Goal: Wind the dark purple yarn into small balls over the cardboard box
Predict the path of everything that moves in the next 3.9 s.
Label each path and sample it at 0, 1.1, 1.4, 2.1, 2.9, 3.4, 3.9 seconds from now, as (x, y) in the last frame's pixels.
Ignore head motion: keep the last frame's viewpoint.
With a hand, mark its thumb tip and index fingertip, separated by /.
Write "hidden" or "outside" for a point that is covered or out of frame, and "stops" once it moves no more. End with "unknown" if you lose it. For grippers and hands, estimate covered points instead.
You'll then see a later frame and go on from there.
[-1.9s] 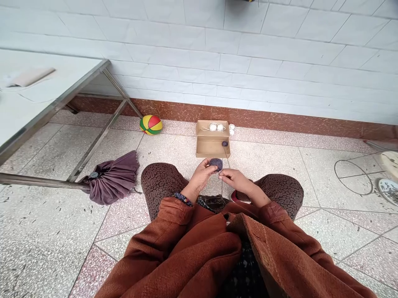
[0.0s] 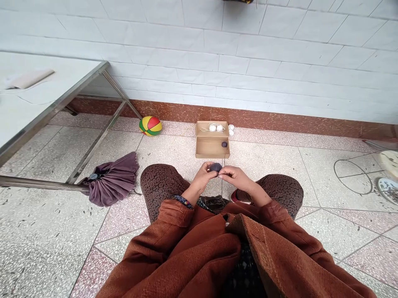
larger dark purple yarn ball: (216, 168) (216, 173) (226, 179) (214, 171) (215, 170) (223, 178) (213, 170)
left hand: (218, 174)/(215, 165) (221, 177)/(219, 166) (223, 184)/(226, 164) (217, 175)/(215, 166) (215, 172)/(214, 165) (222, 184)/(224, 166) (216, 173)/(213, 167)
right hand: (219, 176)/(219, 178) (220, 174)/(220, 177) (223, 168)/(224, 172) (219, 174)/(219, 177) (219, 178)/(222, 182) (218, 168)/(219, 170) (218, 182)/(219, 185)

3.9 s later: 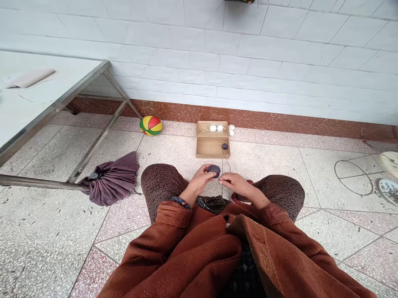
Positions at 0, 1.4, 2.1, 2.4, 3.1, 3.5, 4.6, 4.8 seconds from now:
larger dark purple yarn ball: (214, 171) (223, 178) (215, 174) (223, 179) (221, 180) (220, 176) (218, 172) (213, 170)
left hand: (217, 173)/(214, 168) (222, 183)/(225, 164) (219, 180)/(217, 165) (222, 184)/(223, 163) (222, 183)/(222, 165) (218, 181)/(223, 168) (218, 177)/(219, 168) (214, 172)/(211, 168)
right hand: (219, 182)/(220, 185) (223, 168)/(222, 172) (221, 176)/(221, 180) (222, 166)/(223, 170) (221, 172)/(220, 174) (224, 170)/(224, 175) (222, 173)/(223, 177) (218, 181)/(219, 184)

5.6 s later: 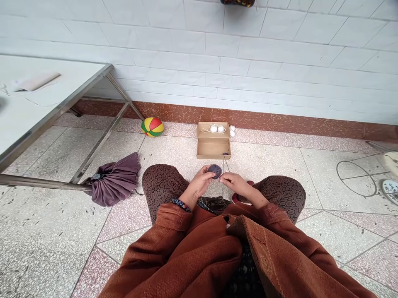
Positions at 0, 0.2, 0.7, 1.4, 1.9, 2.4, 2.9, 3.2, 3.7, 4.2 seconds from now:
left hand: (216, 174)/(214, 167) (217, 177)/(215, 168) (220, 180)/(221, 166) (222, 184)/(222, 170) (215, 174)/(215, 168) (222, 184)/(221, 172) (213, 172)/(211, 164) (215, 175)/(211, 164) (217, 179)/(216, 159) (218, 179)/(212, 161)
right hand: (220, 180)/(220, 184) (219, 180)/(219, 183) (222, 170)/(222, 174) (222, 172)/(221, 174) (221, 181)/(221, 185) (221, 173)/(220, 175) (219, 185)/(219, 189) (220, 184)/(219, 186) (223, 173)/(223, 177) (219, 181)/(217, 183)

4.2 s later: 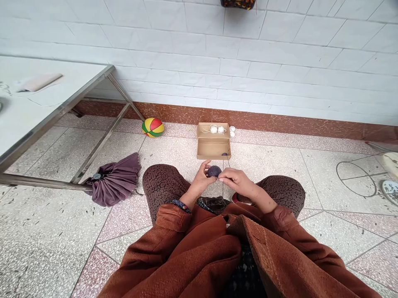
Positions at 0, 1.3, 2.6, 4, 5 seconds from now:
larger dark purple yarn ball: (214, 172) (215, 174) (209, 168) (220, 182) (217, 176)
left hand: (217, 178)/(212, 161) (214, 180)/(216, 164) (210, 173)/(208, 163) (219, 192)/(220, 163) (215, 183)/(218, 167)
right hand: (219, 180)/(217, 182) (220, 175)/(220, 179) (216, 186)/(216, 189) (219, 167)/(219, 170) (222, 171)/(222, 175)

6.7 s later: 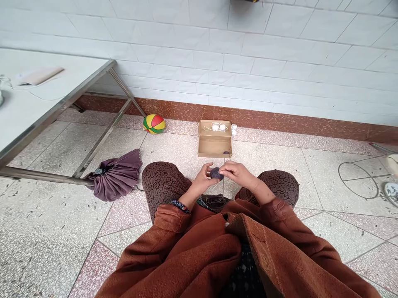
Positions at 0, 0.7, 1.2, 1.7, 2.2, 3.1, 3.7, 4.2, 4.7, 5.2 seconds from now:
larger dark purple yarn ball: (216, 174) (213, 170) (219, 177) (212, 169) (218, 178) (210, 171) (211, 168) (219, 181) (206, 168) (220, 182)
smaller dark purple yarn ball: (226, 152) (226, 152) (214, 153) (209, 152) (206, 152) (202, 152) stops
left hand: (220, 180)/(215, 164) (216, 174)/(212, 164) (220, 184)/(220, 169) (212, 173)/(212, 166) (219, 185)/(217, 166) (212, 177)/(210, 164) (212, 175)/(209, 158) (218, 190)/(218, 163) (208, 174)/(202, 158) (218, 192)/(221, 163)
right hand: (220, 173)/(219, 175) (217, 184)/(217, 187) (221, 168)/(220, 171) (220, 179)/(219, 183) (219, 175)/(217, 177) (218, 184)/(217, 186) (217, 184)/(216, 187) (220, 173)/(219, 174) (214, 193)/(214, 194) (221, 170)/(219, 173)

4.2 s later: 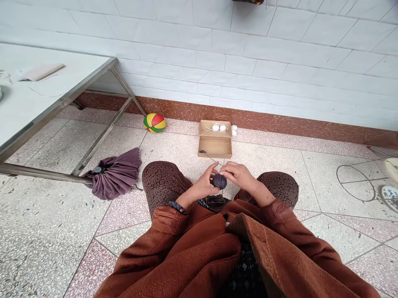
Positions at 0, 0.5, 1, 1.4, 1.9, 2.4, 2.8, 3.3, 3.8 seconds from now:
larger dark purple yarn ball: (220, 181) (207, 167) (220, 182) (211, 170) (218, 180) (211, 171) (220, 181) (210, 170) (224, 186)
left hand: (218, 190)/(220, 163) (209, 174)/(204, 158) (219, 192)/(222, 163) (212, 177)/(208, 157) (217, 190)/(219, 163) (214, 176)/(214, 166) (219, 189)/(220, 166) (211, 173)/(210, 167) (222, 196)/(225, 168)
right hand: (221, 173)/(220, 174) (215, 193)/(215, 194) (222, 170)/(220, 173) (215, 188)/(215, 191) (221, 168)/(220, 171) (218, 186)/(218, 189) (220, 170)/(220, 174) (220, 183)/(221, 186) (218, 173)/(217, 176)

